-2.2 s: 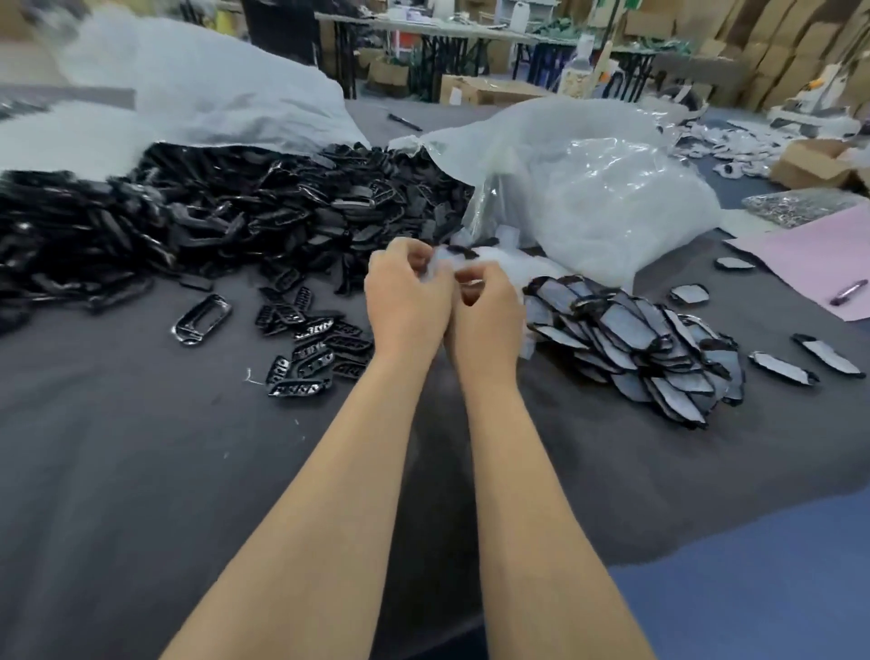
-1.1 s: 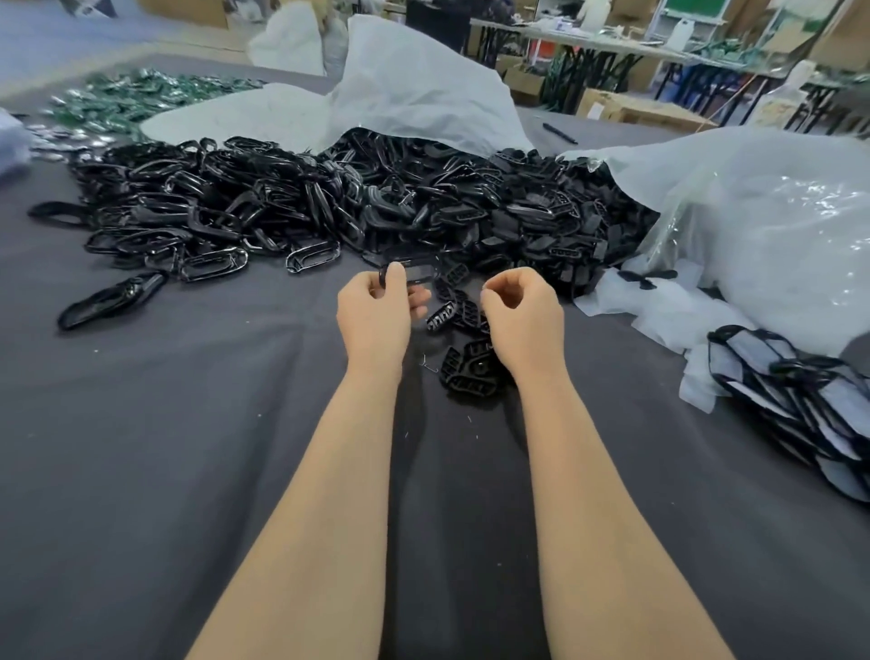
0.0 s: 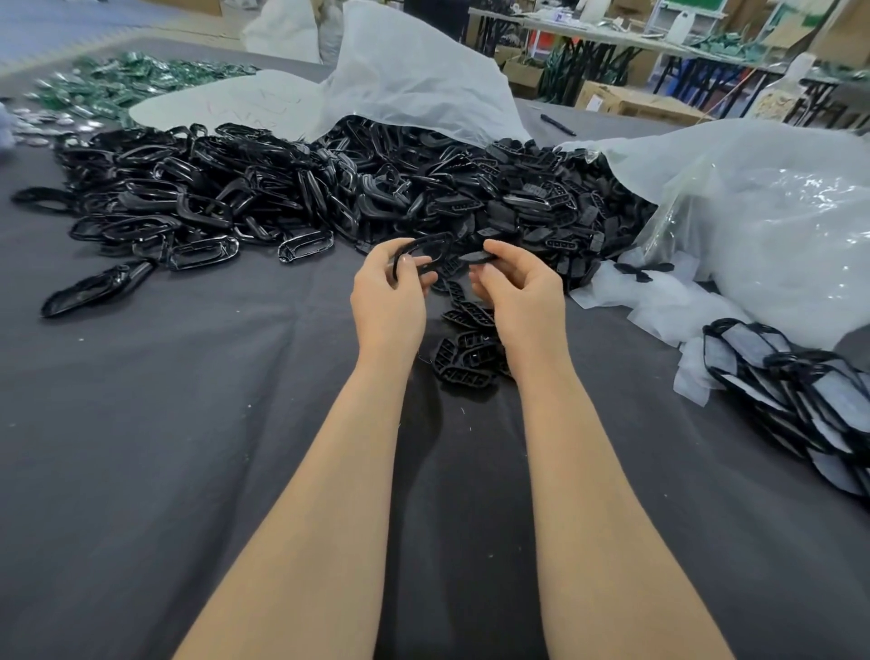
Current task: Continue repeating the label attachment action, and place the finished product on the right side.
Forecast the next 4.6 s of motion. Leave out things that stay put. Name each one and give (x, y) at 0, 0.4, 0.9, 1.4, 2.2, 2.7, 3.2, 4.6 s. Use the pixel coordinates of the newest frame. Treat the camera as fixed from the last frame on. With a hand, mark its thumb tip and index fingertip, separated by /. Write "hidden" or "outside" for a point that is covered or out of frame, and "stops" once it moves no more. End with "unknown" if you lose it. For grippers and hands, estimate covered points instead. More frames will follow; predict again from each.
glossy black oval plastic frame: (419, 256) (434, 258) (443, 269) (455, 268) (459, 265) (460, 269) (459, 281) (446, 265)
black plastic insert: (476, 256) (459, 260) (461, 274) (465, 273) (466, 270) (465, 272) (464, 283) (450, 266)
left hand: (400, 256)/(413, 237) (407, 258)/(424, 240) (424, 262)/(443, 250) (437, 258)/(456, 250) (437, 271)/(450, 261) (432, 272)/(440, 259) (448, 280)/(449, 274) (429, 268)/(423, 253)
right hand: (484, 266)/(480, 242) (484, 268)/(469, 251) (486, 268)/(479, 264) (482, 263)/(489, 259) (516, 257)/(495, 256) (496, 271)/(487, 260) (482, 279)/(485, 276) (511, 266)/(513, 247)

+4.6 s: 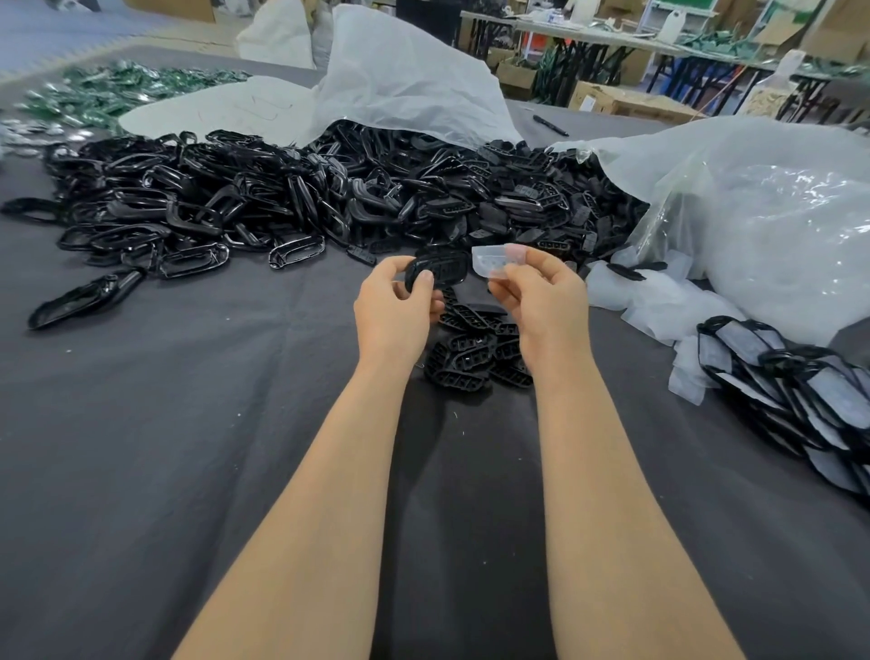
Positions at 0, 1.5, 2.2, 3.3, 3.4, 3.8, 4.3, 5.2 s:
glossy black oval plastic frame: (436, 268) (446, 268) (446, 268) (454, 272) (454, 274) (458, 275) (460, 281) (460, 286)
translucent white label: (493, 260) (473, 272) (497, 242) (461, 274) (458, 276) (467, 277) (470, 282) (464, 286)
left hand: (420, 271)/(414, 256) (430, 270)/(430, 256) (432, 271)/(428, 255) (446, 278)/(454, 269) (447, 278)/(455, 267) (448, 279)/(459, 266) (445, 284)/(457, 265) (446, 281)/(453, 277)
right hand: (502, 268)/(504, 249) (494, 262)/(493, 262) (508, 252)/(510, 244) (481, 272)/(479, 267) (480, 271)/(477, 269) (483, 274)/(490, 269) (481, 283)/(483, 274) (478, 281)/(480, 274)

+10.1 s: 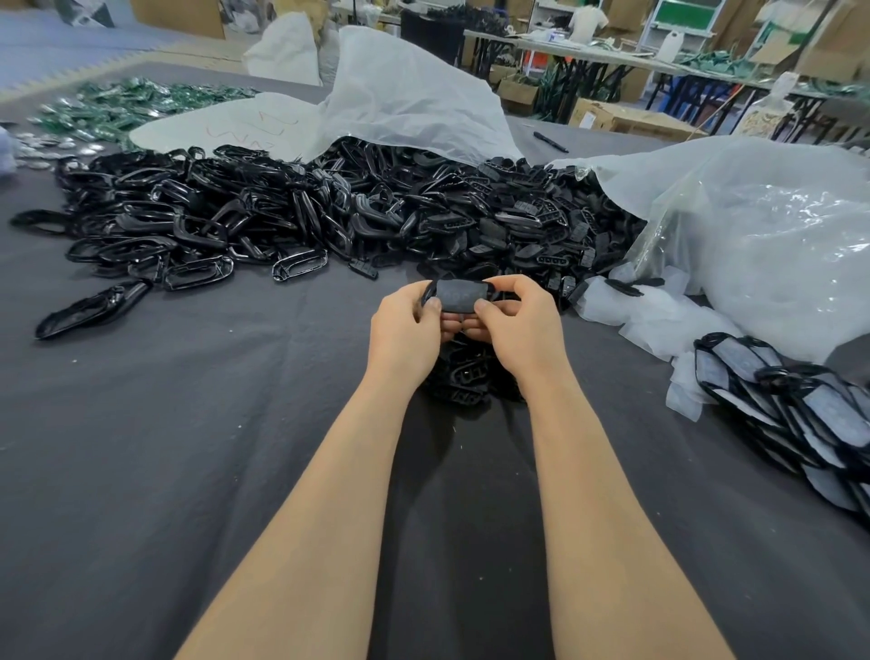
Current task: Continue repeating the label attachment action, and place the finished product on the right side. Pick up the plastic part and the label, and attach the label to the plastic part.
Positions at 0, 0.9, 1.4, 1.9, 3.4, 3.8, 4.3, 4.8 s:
glossy black oval plastic frame: (459, 295) (788, 352) (815, 385) (842, 407) hidden hidden hidden hidden
translucent white label: (461, 295) (791, 354) (816, 388) (842, 407) hidden hidden hidden hidden
glossy black oval plastic frame: (300, 264) (300, 264) hidden hidden (358, 283) (413, 312) (422, 284) (425, 286)
black plastic insert: hidden hidden hidden hidden (408, 275) (459, 305) (455, 286) (459, 278)
left hand: (434, 300)/(456, 292) (751, 335)/(743, 322) (771, 375)/(743, 348) (640, 303)/(642, 290) (364, 291)/(342, 281) (409, 307)/(391, 287) (410, 273)/(418, 271) (412, 292)/(420, 264)
right hand: (479, 303)/(483, 284) (794, 362)/(805, 364) (837, 404)/(850, 407) (683, 325)/(677, 324) (420, 263)/(415, 251) (463, 297)/(452, 267) (470, 284)/(470, 279) (475, 286)/(482, 282)

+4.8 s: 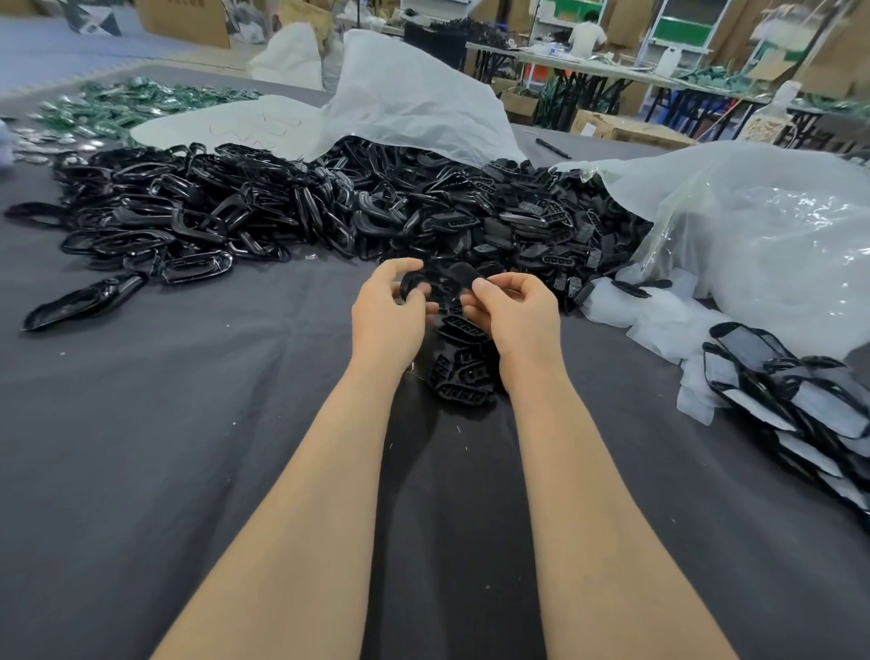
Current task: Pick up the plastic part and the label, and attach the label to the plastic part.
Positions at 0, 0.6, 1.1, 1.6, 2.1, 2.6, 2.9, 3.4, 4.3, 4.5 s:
glossy black oval plastic frame: (427, 283) (429, 281) (430, 281) (437, 284) (442, 280) (445, 280) (444, 282) (449, 283) (453, 276) (454, 274)
black plastic insert: (462, 275) (467, 270) (459, 277) (448, 287) (450, 283) (452, 281) (452, 283) (455, 285) (460, 280) (460, 276)
left hand: (414, 289)/(422, 260) (408, 286)/(415, 263) (413, 287)/(420, 264) (432, 279)/(430, 263) (431, 278)/(431, 262) (431, 278)/(431, 265) (432, 279)/(429, 268) (420, 277)/(437, 264) (448, 280)/(450, 260) (439, 279)/(443, 259)
right hand: (479, 283)/(486, 279) (469, 282)/(471, 270) (466, 288)/(462, 272) (463, 290)/(454, 271) (472, 275)/(468, 270) (484, 288)/(464, 270) (485, 285)/(469, 270) (458, 288)/(458, 272) (481, 268)/(477, 261) (519, 270)/(511, 258)

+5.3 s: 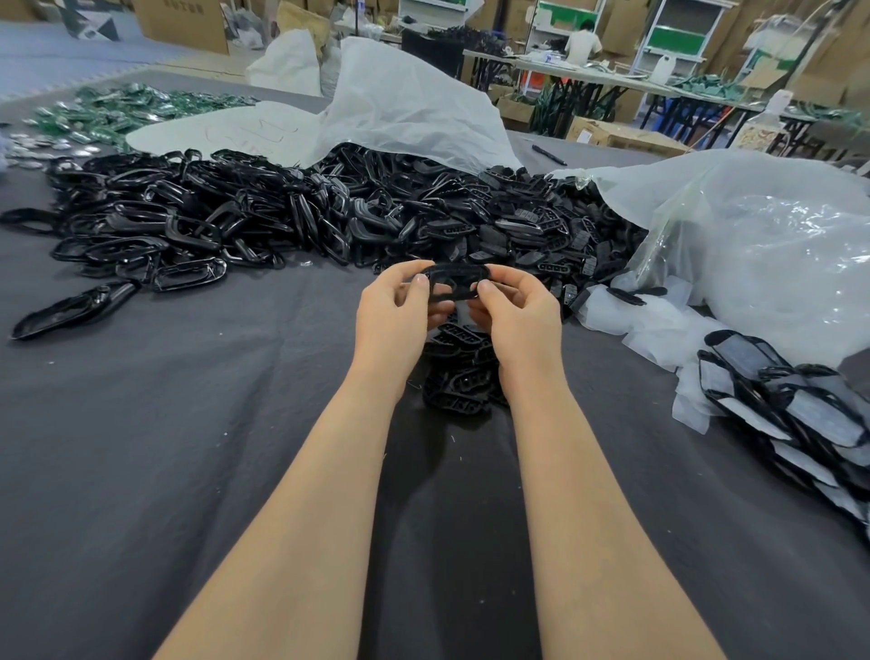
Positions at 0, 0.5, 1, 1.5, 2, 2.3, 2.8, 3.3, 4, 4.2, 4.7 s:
glossy black oval plastic frame: (453, 280) (388, 262) (425, 273) (429, 274) (439, 280) (446, 285) (445, 284) (445, 284) (446, 306) (446, 312) (442, 303)
black plastic insert: (439, 325) (429, 348) (492, 266) (480, 268) (457, 288) (455, 291) (453, 285) (452, 286) (455, 308) (454, 313) (456, 305)
left hand: (417, 277)/(433, 262) (363, 280)/(362, 258) (397, 285)/(403, 263) (398, 284)/(407, 258) (420, 279)/(427, 262) (435, 291)/(438, 266) (431, 289)/(435, 266) (430, 287)/(434, 268) (433, 305)/(434, 288) (433, 309)/(433, 294) (418, 305)/(427, 286)
right hand: (480, 282)/(483, 268) (430, 352)/(439, 345) (502, 269)/(502, 269) (491, 283)/(499, 275) (479, 286)/(480, 275) (480, 284)/(477, 280) (485, 277)/(472, 277) (492, 294)/(471, 276) (493, 312)/(474, 300) (495, 316)/(474, 307) (472, 309)/(469, 300)

